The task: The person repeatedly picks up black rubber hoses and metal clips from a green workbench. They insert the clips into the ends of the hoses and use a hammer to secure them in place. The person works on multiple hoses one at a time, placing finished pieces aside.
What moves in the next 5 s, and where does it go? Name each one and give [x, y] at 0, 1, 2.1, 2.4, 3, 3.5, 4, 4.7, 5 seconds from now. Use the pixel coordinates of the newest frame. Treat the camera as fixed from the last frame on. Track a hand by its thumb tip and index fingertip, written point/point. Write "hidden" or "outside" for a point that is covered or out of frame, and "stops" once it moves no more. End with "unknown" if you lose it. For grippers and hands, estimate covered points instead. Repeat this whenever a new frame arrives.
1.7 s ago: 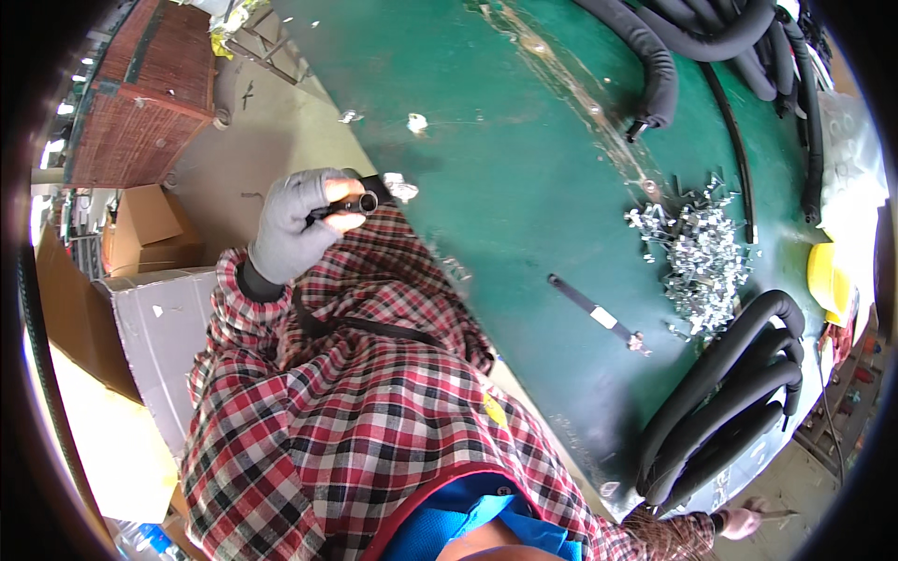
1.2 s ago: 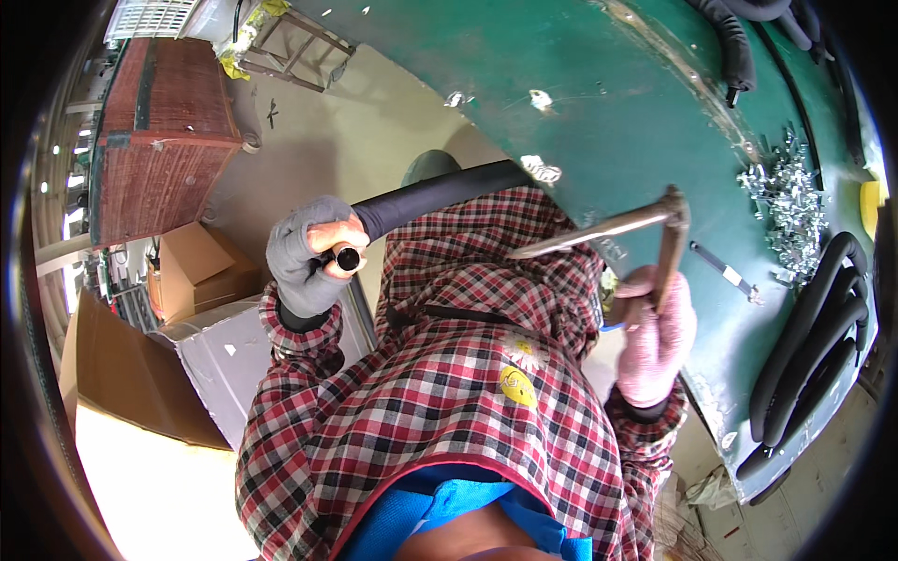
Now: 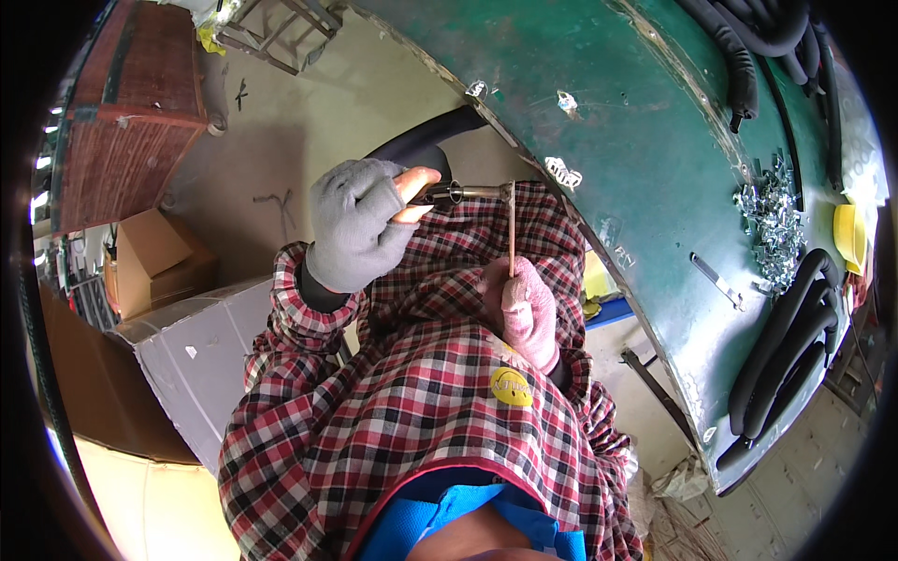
black foam-covered curved tube: [424, 136] [409, 116] [428, 121] [419, 101] [414, 100] [426, 108] [423, 93] [421, 111] [427, 142]
L-shaped metal hammer: [511, 205] [690, 246] [487, 173] [505, 172] [523, 184] [500, 200] [472, 183] [596, 241] [457, 265]
left hand: [422, 204]/[428, 173] [358, 163]/[361, 141] [386, 166]/[390, 139] [397, 157]/[407, 130] [379, 162]/[385, 137] [409, 169]/[412, 143] [416, 159]/[429, 132] [362, 157]/[362, 137] [350, 188]/[341, 167]
right hand: [518, 288]/[487, 279] [652, 320]/[613, 334] [509, 269]/[481, 297] [513, 260]/[482, 288] [541, 265]/[514, 288] [511, 282]/[481, 289] [497, 261]/[480, 292] [575, 309]/[536, 313] [512, 303]/[490, 322]

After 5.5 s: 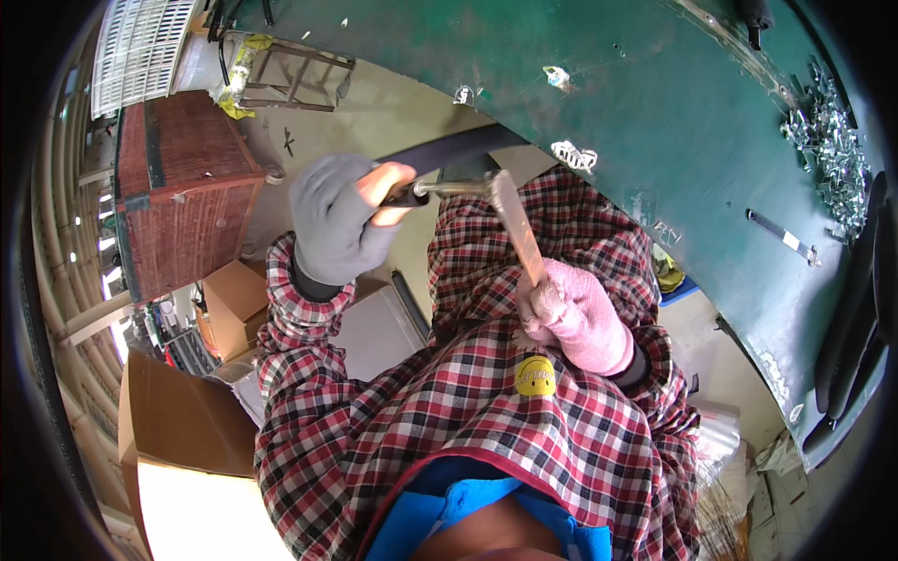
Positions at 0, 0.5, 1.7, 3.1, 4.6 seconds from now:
black foam-covered curved tube: [446, 149] [478, 174] [505, 160] [450, 104] [485, 181]
L-shaped metal hammer: [509, 208] [544, 184] [621, 82] hidden hidden
left hand: [410, 207]/[404, 177] [466, 190]/[476, 152] [451, 176]/[457, 162] [457, 109]/[438, 86] [503, 192]/[502, 158]
right hand: [541, 291]/[530, 315] [561, 249]/[520, 262] [575, 118]/[569, 122] [842, 215]/[847, 219] [556, 184]/[527, 175]

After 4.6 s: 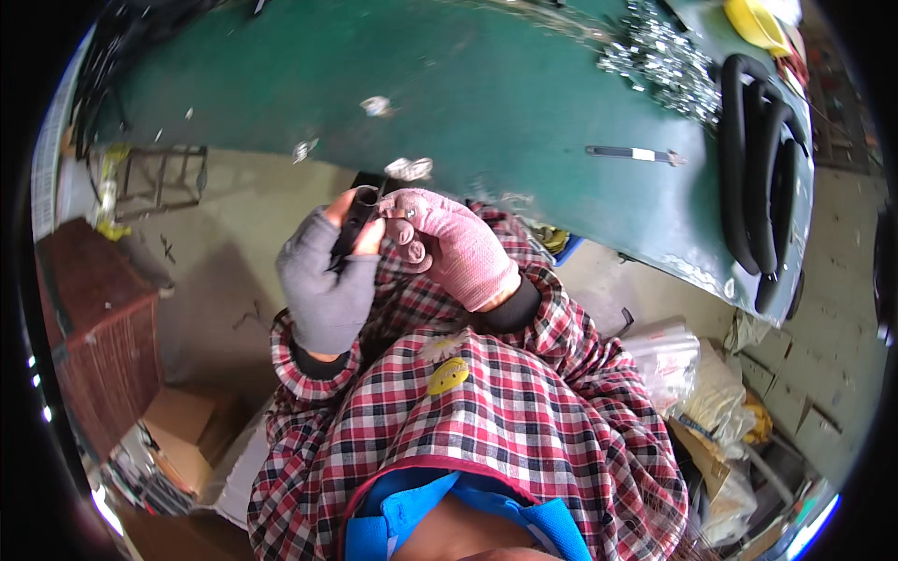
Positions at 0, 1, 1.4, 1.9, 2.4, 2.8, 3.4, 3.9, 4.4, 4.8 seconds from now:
black foam-covered curved tube: [355, 220] [378, 220] [409, 202] [423, 197] [415, 184] [395, 186] [397, 185] [402, 183] [411, 182] [414, 186]
flat metal tool with white band: [636, 154] [636, 154] [636, 154] [636, 154] [636, 154] [636, 163] [636, 157] [557, 125] [551, 157] [466, 166]
small metal spring clip: [408, 213] [434, 181] [429, 171] [431, 179] [432, 167] hidden hidden hidden hidden hidden
left hand: [374, 224]/[363, 195] [393, 228]/[380, 198] [416, 217]/[401, 192] [427, 211]/[411, 188] [415, 201]/[404, 169] [385, 200]/[396, 163] [392, 198]/[401, 161] [396, 199]/[405, 158] [406, 203]/[409, 161] [408, 207]/[413, 165]
right hand: [415, 200]/[389, 202] [440, 182]/[414, 175] [451, 160]/[415, 170] [449, 166]/[419, 172] [496, 160]/[445, 148] [647, 170]/[647, 148] [671, 125]/[653, 128] [568, 148]/[554, 130] [549, 167]/[543, 150] [471, 169]/[472, 160]

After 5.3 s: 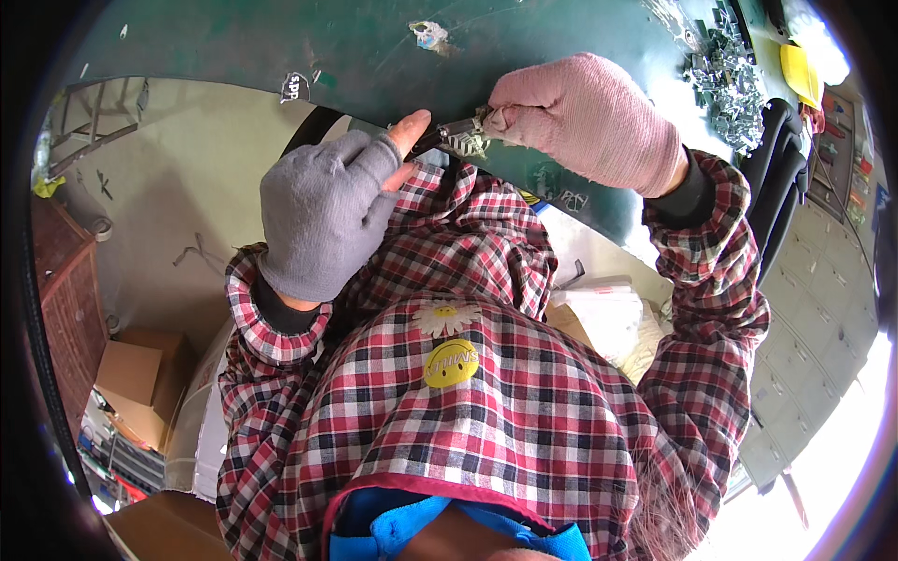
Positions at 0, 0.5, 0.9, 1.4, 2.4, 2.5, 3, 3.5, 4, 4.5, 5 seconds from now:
black foam-covered curved tube: [421, 144] [419, 141] [420, 140] [416, 139] [419, 135] [420, 132] [255, 273] [211, 260] [247, 302] [393, 270] [226, 272]
flat metal tool with white band: [481, 123] [477, 114] [467, 116] [459, 116] [443, 114] [443, 109] [602, 9] [638, 49] stops
left hand: [395, 173]/[428, 112] [398, 164]/[429, 109] [398, 162]/[429, 110] [398, 160]/[425, 111] [403, 153]/[428, 106] [397, 151]/[425, 106] [166, 247]/[136, 220] [181, 442]/[154, 459] [171, 435]/[159, 445] [398, 293]/[353, 183] [196, 233]/[183, 117]
right hand: [498, 131]/[494, 120] [490, 118]/[490, 114] [486, 121]/[489, 117] [476, 122]/[497, 120] [467, 123]/[484, 122] [465, 122]/[480, 120] [596, 59]/[608, 31] [362, 118]/[355, 79] [430, 209]/[425, 161] [399, 230]/[404, 170] [279, 274]/[272, 250]

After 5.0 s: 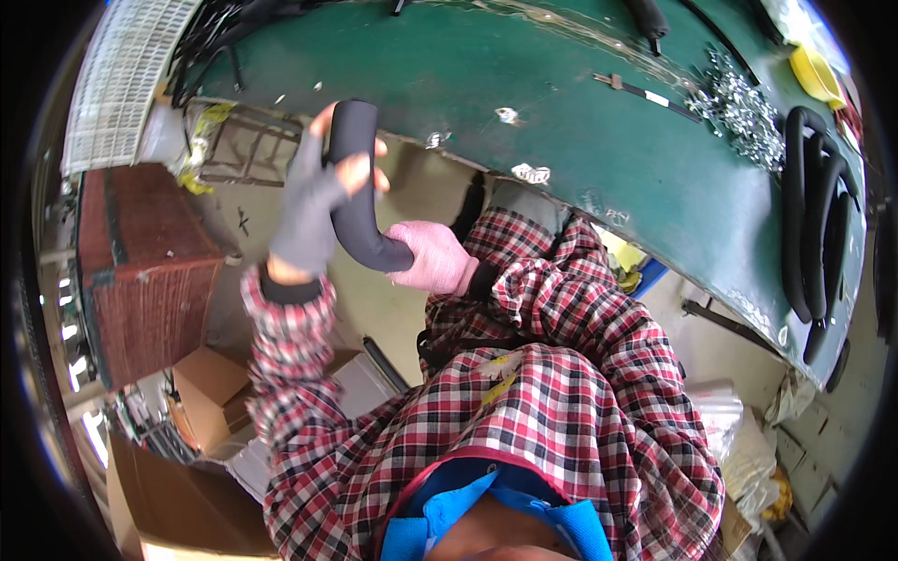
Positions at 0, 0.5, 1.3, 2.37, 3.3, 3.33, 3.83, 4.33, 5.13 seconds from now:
black foam-covered curved tube: [359, 231] [402, 193] [438, 173] [423, 193] [464, 212] [464, 212] [479, 217] [497, 165] [463, 195]
small metal spring clip: hidden hidden [693, 108] hidden [495, 147] [495, 148] [517, 182] [520, 188] [524, 195]
left hand: [366, 158]/[364, 124] [427, 203]/[406, 176] [450, 184]/[445, 149] [442, 198]/[424, 162] [475, 215]/[463, 169] [475, 216]/[464, 169] [482, 222]/[482, 167] [502, 181]/[499, 126] [476, 201]/[470, 160]
right hand: [392, 270]/[391, 252] [404, 256]/[410, 239] [694, 113]/[696, 113] [459, 186]/[436, 187] [510, 139]/[496, 141] [507, 140]/[495, 145] [516, 153]/[499, 154] [613, 201]/[578, 205] [530, 195]/[519, 194]

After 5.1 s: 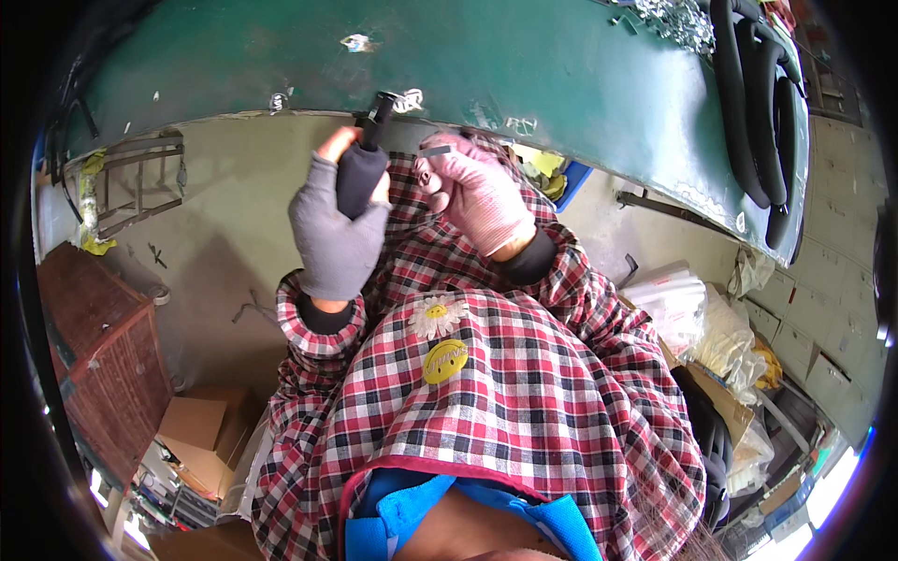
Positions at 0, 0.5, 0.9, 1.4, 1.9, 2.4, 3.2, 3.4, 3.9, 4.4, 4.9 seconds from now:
black foam-covered curved tube: [361, 175] [338, 163] [319, 174] [337, 178] [390, 202] [403, 195] [424, 208] [403, 164] [347, 174] [309, 147] [317, 166]
small metal spring clip: [436, 150] [373, 147] [356, 166] [392, 135] [413, 121] [415, 122] [478, 79] outside outside [355, 105] [356, 131]
left hand: [379, 177]/[358, 129] [370, 166]/[343, 124] [359, 178]/[334, 137] [382, 181]/[339, 130] [409, 196]/[386, 135] [413, 191]/[397, 135] [433, 207]/[437, 142] [426, 163]/[415, 98] [378, 169]/[343, 114] [341, 140]/[318, 115] [360, 158]/[324, 124]
right hand: [444, 149]/[430, 150] [392, 176]/[381, 147] [369, 207]/[356, 165] [398, 153]/[398, 122] [414, 109]/[409, 120] [423, 109]/[418, 121] [459, 57]/[453, 60] [501, 2]/[485, 11] [405, 31]/[360, 11] [382, 131]/[366, 114] [381, 139]/[367, 132]

